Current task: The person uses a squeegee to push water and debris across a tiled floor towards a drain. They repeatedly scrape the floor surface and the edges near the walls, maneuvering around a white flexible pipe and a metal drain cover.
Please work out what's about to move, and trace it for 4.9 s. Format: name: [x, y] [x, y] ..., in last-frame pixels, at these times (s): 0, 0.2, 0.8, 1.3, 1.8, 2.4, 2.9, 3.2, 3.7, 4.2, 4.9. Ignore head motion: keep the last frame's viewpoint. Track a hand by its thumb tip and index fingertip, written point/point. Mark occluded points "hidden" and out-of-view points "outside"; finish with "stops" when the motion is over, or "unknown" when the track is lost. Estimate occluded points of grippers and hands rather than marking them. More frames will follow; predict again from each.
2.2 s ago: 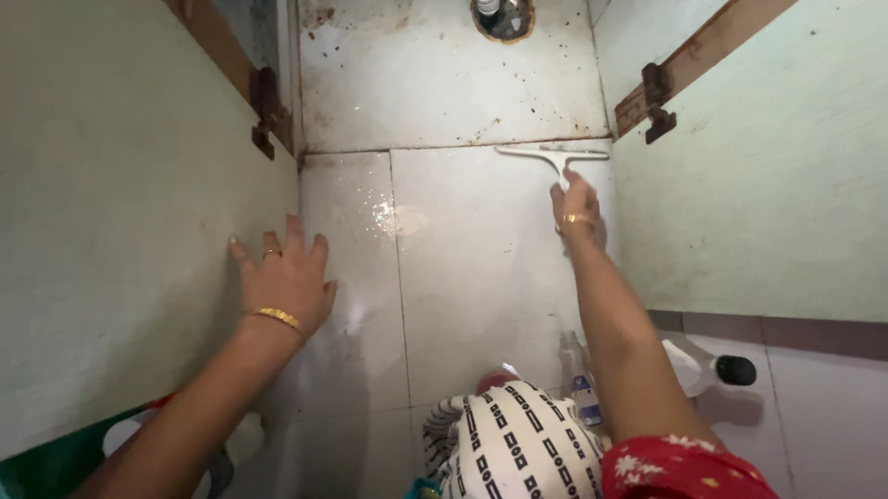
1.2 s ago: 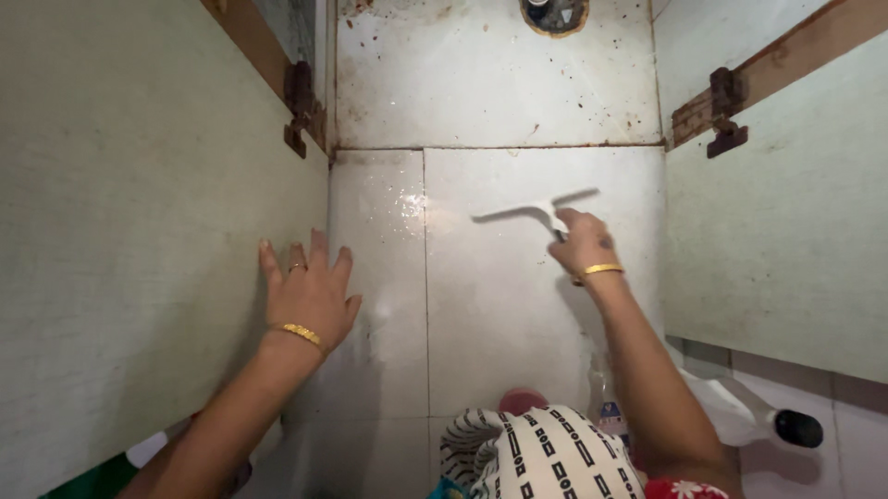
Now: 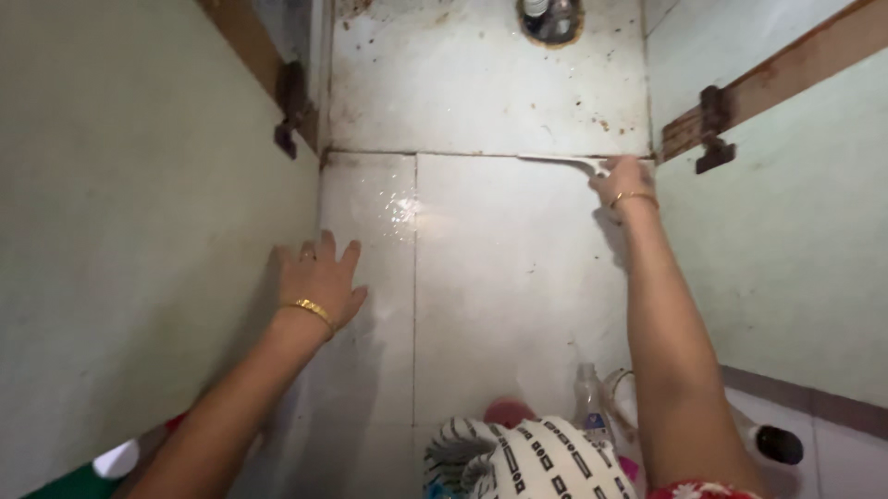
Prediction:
white squeegee: [588, 166] [606, 139] [565, 143] [397, 105] [404, 105] [416, 105] [335, 129] [329, 117] [367, 151] [349, 132] [345, 182]
pale green cabinet door: [139, 229] [139, 229] [139, 229] [139, 229] [139, 229] [139, 229] [139, 229] [139, 229] [139, 229] outside outside
left hand: [363, 292]/[353, 243] [391, 275]/[389, 219] [358, 312]/[376, 245] [338, 296]/[331, 227] [311, 316]/[307, 251] [315, 321]/[305, 255] [317, 319]/[312, 259] [317, 323]/[311, 262] [325, 327]/[315, 268] [322, 330]/[315, 273] [316, 364]/[314, 307]
right hand: [593, 177]/[607, 162] [599, 178]/[614, 158] [559, 178]/[575, 157] [413, 139]/[424, 136] [409, 139]/[430, 118] [429, 135]/[448, 116] [367, 148]/[377, 132] [364, 149]/[373, 130] [386, 163]/[390, 155] [395, 179]/[388, 162] [390, 192]/[393, 179]

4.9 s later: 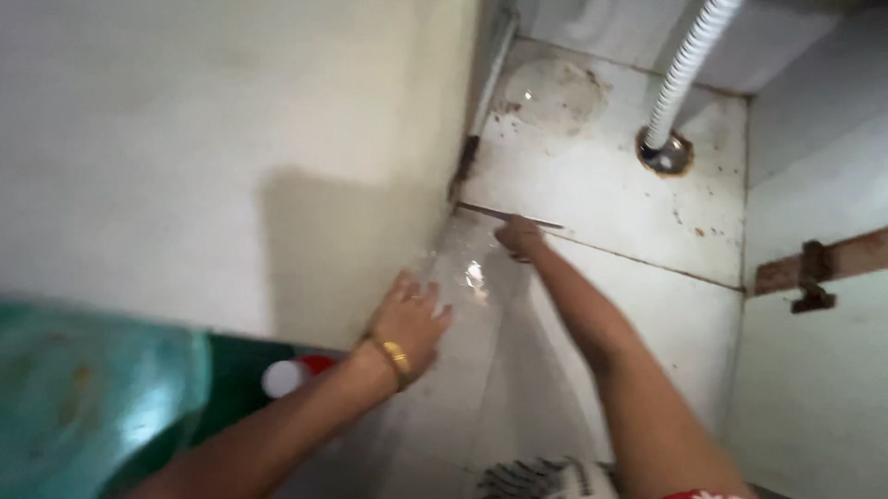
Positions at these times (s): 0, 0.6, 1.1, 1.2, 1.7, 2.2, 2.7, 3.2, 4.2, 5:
white squeegee: [511, 220] [518, 251] [566, 209] [607, 198] [649, 228] stops
white corrugated drain hose with black tip: [684, 69] [684, 69] [684, 69] [684, 69] [684, 69] [772, 27] [718, 113] [759, 88] [685, 44] [676, 61]
pale green cabinet door: [250, 159] [274, 115] [314, 178] [311, 182] [321, 190] stops
left hand: [432, 352]/[447, 306] [431, 360]/[441, 314] [439, 329]/[445, 285] [437, 327]/[442, 284] [441, 321]/[449, 280] [446, 319]/[450, 281] [461, 313]/[466, 279] [462, 298]/[464, 270] [473, 307]/[466, 287] [464, 308]/[459, 290]
right hand: [504, 242]/[508, 232] [522, 268]/[521, 245] [554, 242]/[561, 226] [573, 234]/[590, 214] [675, 95]/[726, 82] [696, 84]/[717, 61] [664, 124]/[685, 77] [741, 119]/[729, 106] [521, 113]/[534, 91] [553, 189]/[559, 156]

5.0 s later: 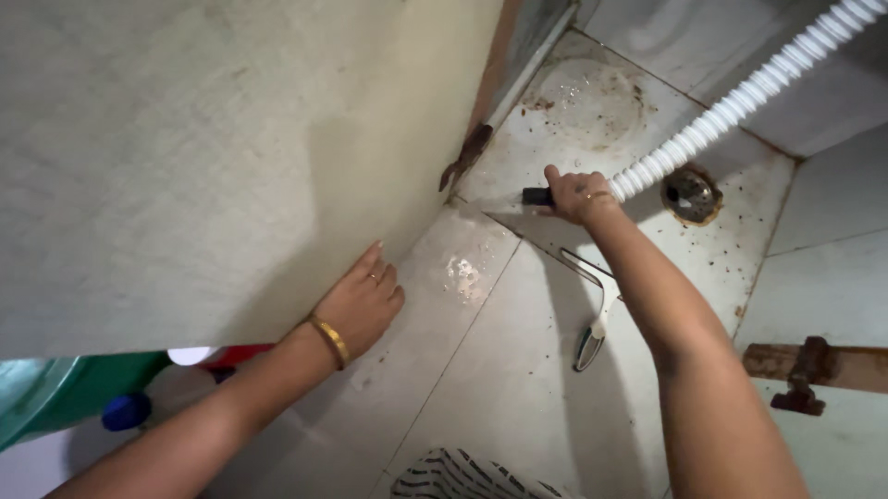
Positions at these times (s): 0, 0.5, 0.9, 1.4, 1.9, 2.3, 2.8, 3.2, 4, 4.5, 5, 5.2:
white squeegee: [608, 294] [608, 294] [590, 284] [547, 248] [662, 340] [688, 338] [593, 290] [518, 241] [508, 226] [600, 154] [617, 157] [633, 120]
white corrugated drain hose with black tip: [715, 122] [695, 148] stops
pale green cabinet door: [229, 166] [229, 166] [229, 166] [229, 166] [229, 166] [229, 166] [274, 119] [203, 113] [229, 84] [298, 133] [409, 104] [409, 104]
left hand: [388, 308]/[390, 285] [388, 299]/[396, 273] [375, 310]/[391, 272] [375, 301]/[388, 269] [371, 294]/[391, 261] [372, 294]/[393, 261] [361, 314]/[385, 283] [366, 339]/[388, 292] [327, 328]/[362, 279] [448, 306]/[462, 257] [498, 266]/[501, 217] [502, 261]/[498, 213]
right hand: [536, 213]/[556, 181] [573, 315]/[621, 303] [554, 314]/[582, 300] [526, 254]/[533, 249] [634, 338]/[648, 338] [636, 341]/[658, 340] [572, 285]/[583, 292] [517, 234]/[535, 244] [485, 244]/[498, 241] [566, 162]/[580, 159] [580, 187]/[592, 183] [597, 145]/[604, 139]

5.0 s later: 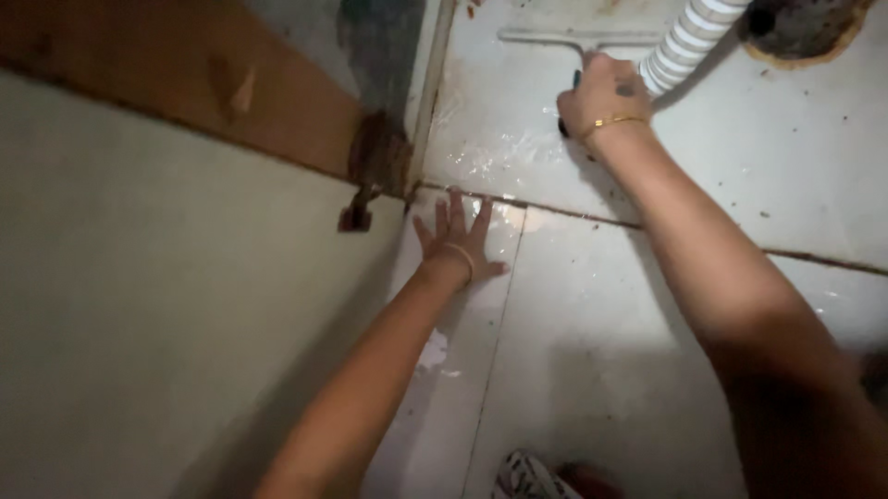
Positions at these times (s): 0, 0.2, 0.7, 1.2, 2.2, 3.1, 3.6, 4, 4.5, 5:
white squeegee: [587, 46] outside outside outside hidden outside outside outside outside outside
left hand: [510, 272]/[486, 199] [513, 261]/[483, 191] [518, 251]/[486, 191] [493, 240]/[477, 188] [461, 242]/[466, 194] [463, 246]/[474, 196] [460, 241]/[474, 193] stops
right hand: [573, 95]/[592, 73] [571, 7]/outside outside outside outside outside outside outside outside outside

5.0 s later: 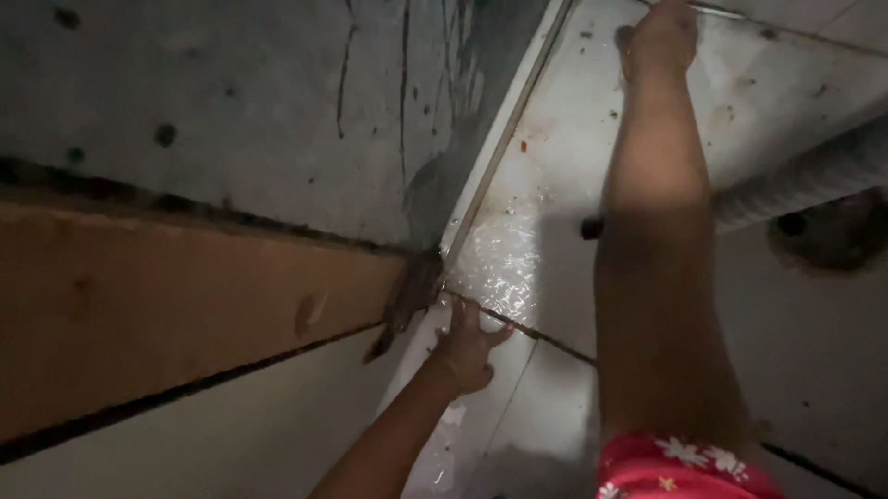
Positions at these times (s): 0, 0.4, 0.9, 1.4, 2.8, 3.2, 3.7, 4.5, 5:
white squeegee: [674, 11] [614, 93] [556, 232] [589, 359] hidden outside outside stops
left hand: [484, 368]/[510, 326] [484, 372]/[513, 327] [483, 383]/[516, 339] [458, 409]/[493, 378] outside outside outside outside outside
right hand: [630, 14]/[643, 22] [594, 106]/[607, 101] [577, 206]/[586, 173] [613, 260]/[597, 230] unknown

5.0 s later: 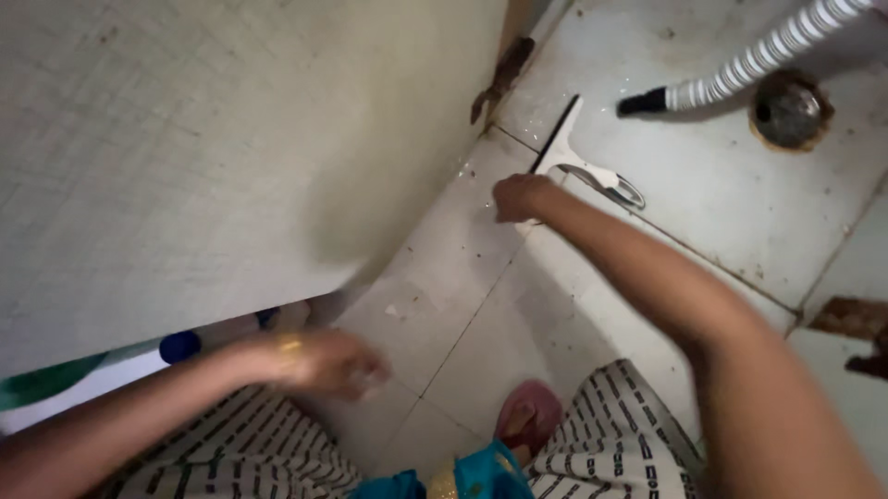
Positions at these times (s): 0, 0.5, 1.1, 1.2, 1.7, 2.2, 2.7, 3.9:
white squeegee: [566, 158] [536, 130] [656, 67] [661, 89] [702, 116] [821, 287] [809, 284] [548, 319]
white corrugated drain hose with black tip: [749, 64] [749, 64] [811, 52] [784, 61] [735, 168] stops
left hand: [367, 404]/[385, 379] [207, 412]/[213, 393] [307, 320]/[316, 302] [338, 304]/[349, 286] [467, 291]/[483, 269] [489, 271]/[503, 248] [479, 244]/[494, 219] [471, 196]/[487, 146]
right hand: [498, 222]/[512, 212] [579, 171]/[586, 156] [607, 142]/[622, 121] [614, 155]/[626, 138] [601, 180]/[619, 159] [708, 311]/[730, 308] [700, 302]/[724, 296] [548, 321]/[536, 319]

